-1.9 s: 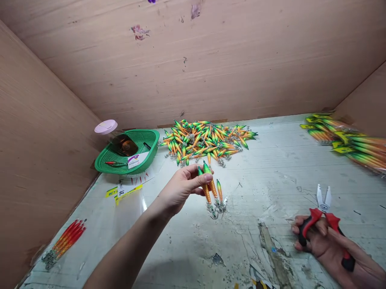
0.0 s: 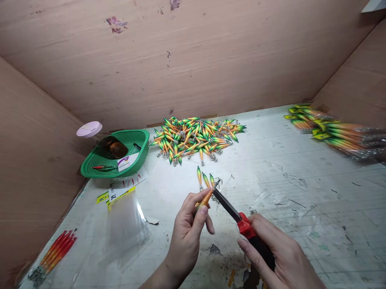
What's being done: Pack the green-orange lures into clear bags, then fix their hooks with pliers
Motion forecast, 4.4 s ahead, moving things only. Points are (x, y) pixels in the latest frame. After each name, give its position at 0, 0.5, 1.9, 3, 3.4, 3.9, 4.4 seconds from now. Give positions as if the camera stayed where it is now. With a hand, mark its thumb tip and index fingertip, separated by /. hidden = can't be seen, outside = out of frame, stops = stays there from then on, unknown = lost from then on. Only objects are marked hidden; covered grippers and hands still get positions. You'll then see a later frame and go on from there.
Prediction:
red and black pliers: (242, 223) (244, 229) (248, 232) (252, 237) (254, 238) (255, 239) (261, 241)
green-orange lure: (206, 198) (205, 204) (206, 213) (207, 218) (207, 220) (209, 220) (212, 220)
left hand: (205, 205)/(212, 190) (202, 217)/(210, 195) (202, 222)/(206, 203) (202, 229)/(207, 209) (203, 232)/(208, 209) (203, 231)/(211, 208) (205, 232)/(212, 208)
right hand: (242, 241)/(246, 249) (245, 246)/(249, 254) (251, 244)/(250, 250) (253, 251)/(254, 258) (254, 254)/(259, 262) (254, 253)/(259, 261) (260, 252)/(266, 263)

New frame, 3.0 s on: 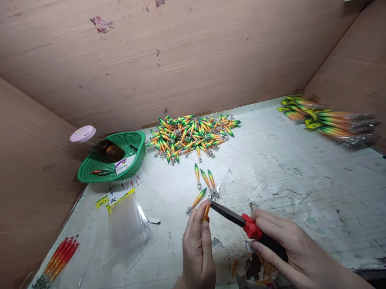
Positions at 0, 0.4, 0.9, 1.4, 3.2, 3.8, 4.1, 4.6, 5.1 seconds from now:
red and black pliers: (249, 226) (251, 227) (252, 227) (258, 229) hidden (296, 183) stops
green-orange lure: (206, 213) (206, 214) (207, 214) (211, 214) hidden (182, 181) stops
green-orange lure: (199, 198) (199, 198) (199, 198) (199, 198) hidden hidden (188, 176) (188, 184) (188, 184)
green-orange lure: hidden hidden hidden hidden hidden hidden hidden (233, 137) (233, 199)
left hand: (203, 224)/(206, 204) (203, 226)/(207, 204) (203, 226)/(209, 202) (206, 226)/(211, 202) (202, 150)/(196, 148) (200, 154)/(203, 153) (191, 185)/(196, 187) (200, 193)/(202, 198) (227, 189)/(228, 192)
right hand: (252, 240)/(254, 246) (253, 243)/(258, 250) (253, 242)/(258, 249) (259, 241)/(265, 250) unknown

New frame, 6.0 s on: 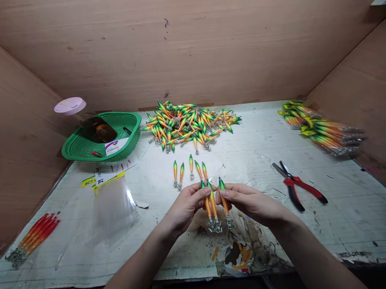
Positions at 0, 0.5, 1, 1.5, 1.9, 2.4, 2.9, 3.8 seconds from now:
red and black pliers: (291, 180) (291, 180) (291, 180) (291, 180) (291, 180) (290, 180) (291, 176) (237, 219)
green-orange lure: (207, 202) (210, 205) (167, 184) (169, 175) stops
green-orange lure: (213, 203) (215, 206) (226, 195) (221, 194) (205, 208) (203, 205) (200, 203) (192, 206)
green-orange lure: (224, 201) (221, 204) (234, 195) (229, 195) (216, 220) (207, 208) (206, 207) (202, 205)
left hand: (216, 188)/(221, 191) (219, 196)/(217, 189) (174, 175)/(173, 167) (177, 170)/(176, 175) (214, 207)/(223, 214) (211, 206)/(214, 201) (206, 203)/(212, 203) (203, 208)/(204, 198)
right hand: (221, 191)/(220, 203) (212, 206)/(209, 204) (222, 193)/(230, 201) (219, 197)/(224, 202) (220, 219)/(207, 206) (282, 185)/(294, 181) (286, 182)/(288, 187) (237, 228)/(241, 237)

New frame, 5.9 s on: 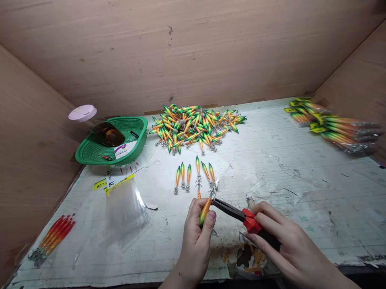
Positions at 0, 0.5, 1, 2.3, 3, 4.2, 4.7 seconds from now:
red and black pliers: (250, 221) (249, 221) (249, 224) (249, 216) (271, 189) (273, 182) (273, 182)
green-orange lure: (205, 171) (205, 171) (205, 171) (205, 171) (205, 171) (205, 171) (196, 167)
green-orange lure: (212, 173) (212, 173) (212, 173) (212, 173) (212, 173) (208, 170) (201, 167)
green-orange lure: (178, 177) (178, 177) (178, 177) (178, 177) (178, 177) (178, 177) (177, 167)
green-orange lure: (199, 197) (198, 199) (198, 200) (198, 193) (169, 183) (173, 177) (175, 167)
green-orange lure: (206, 210) (207, 211) (208, 209) (204, 201) hidden (170, 175) (173, 166)
left hand: (212, 209)/(215, 207) (208, 210)/(215, 203) (206, 214)/(212, 202) (199, 202)/(209, 203) (167, 181)/(170, 185) (175, 177)/(169, 165) (184, 169)/(173, 156)
right hand: (251, 230)/(250, 238) (249, 230)/(250, 238) (250, 232)/(248, 237) (248, 221)/(257, 230) (269, 194)/(273, 194) (205, 171)/(208, 170) (198, 170)/(201, 169)

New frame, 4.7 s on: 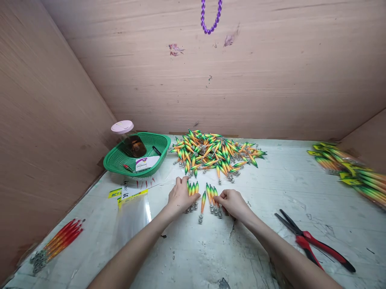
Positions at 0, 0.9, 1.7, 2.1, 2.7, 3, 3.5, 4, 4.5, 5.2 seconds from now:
red and black pliers: (303, 238) (303, 238) (303, 238) (303, 238) (303, 238) (303, 238) (303, 238) (303, 238) (303, 238) (315, 243)
green-orange lure: (203, 203) (203, 192) stops
green-orange lure: hidden hidden (253, 162) (262, 168) (262, 186) (261, 189) (273, 200) (276, 217) (273, 226) (246, 238)
green-orange lure: hidden hidden hidden hidden hidden (209, 152) (253, 187) (272, 215) (262, 226) (236, 251)
left hand: (199, 196)/(190, 179) (197, 187)/(191, 179) (222, 168)/(215, 164) (216, 162)/(212, 159) (217, 161)/(212, 158) (218, 160)/(213, 157) (255, 183)/(248, 183) (272, 210)/(265, 206) (265, 220)/(252, 215) (241, 233)/(227, 235)
right hand: (213, 199)/(216, 199) (216, 190)/(218, 188) (249, 164)/(249, 158) (266, 163)/(265, 159) (266, 179)/(261, 175) (266, 181)/(261, 179) (280, 191)/(272, 191) (281, 203)/(271, 202) (270, 213)/(265, 208) (304, 226)/(316, 238)

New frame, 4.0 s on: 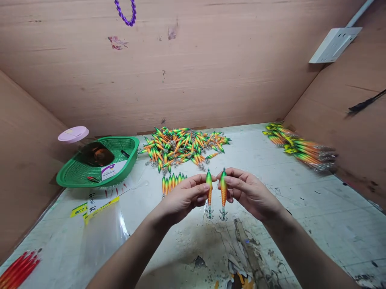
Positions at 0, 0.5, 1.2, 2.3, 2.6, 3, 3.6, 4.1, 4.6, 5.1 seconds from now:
red and black pliers: (254, 202) (254, 202) (263, 204) (252, 246) (254, 251) (256, 253) (260, 255) (258, 256) (257, 242) (259, 240)
green-orange lure: (223, 191) (222, 200) (211, 216) (214, 217) (217, 220) (218, 224) (219, 227) (219, 229) (201, 206) (192, 187)
green-orange lure: (209, 190) (208, 201) (196, 229) (194, 223) stops
left hand: (217, 186)/(217, 185) (217, 196)/(210, 195) (204, 213)/(196, 218) (215, 216)/(219, 224) (217, 220)/(222, 226) (215, 230)/(223, 223) (214, 237)/(225, 225) (217, 229)/(226, 235) (201, 205)/(209, 206) (192, 187)/(197, 192)
right hand: (225, 178)/(222, 180) (218, 189)/(219, 187) (255, 193)/(264, 200) (253, 260)/(252, 265) (254, 264)/(252, 268) (258, 267)/(257, 273) (263, 271)/(263, 279) (261, 268)/(262, 280) (262, 255)/(260, 256) (263, 255)/(260, 251)

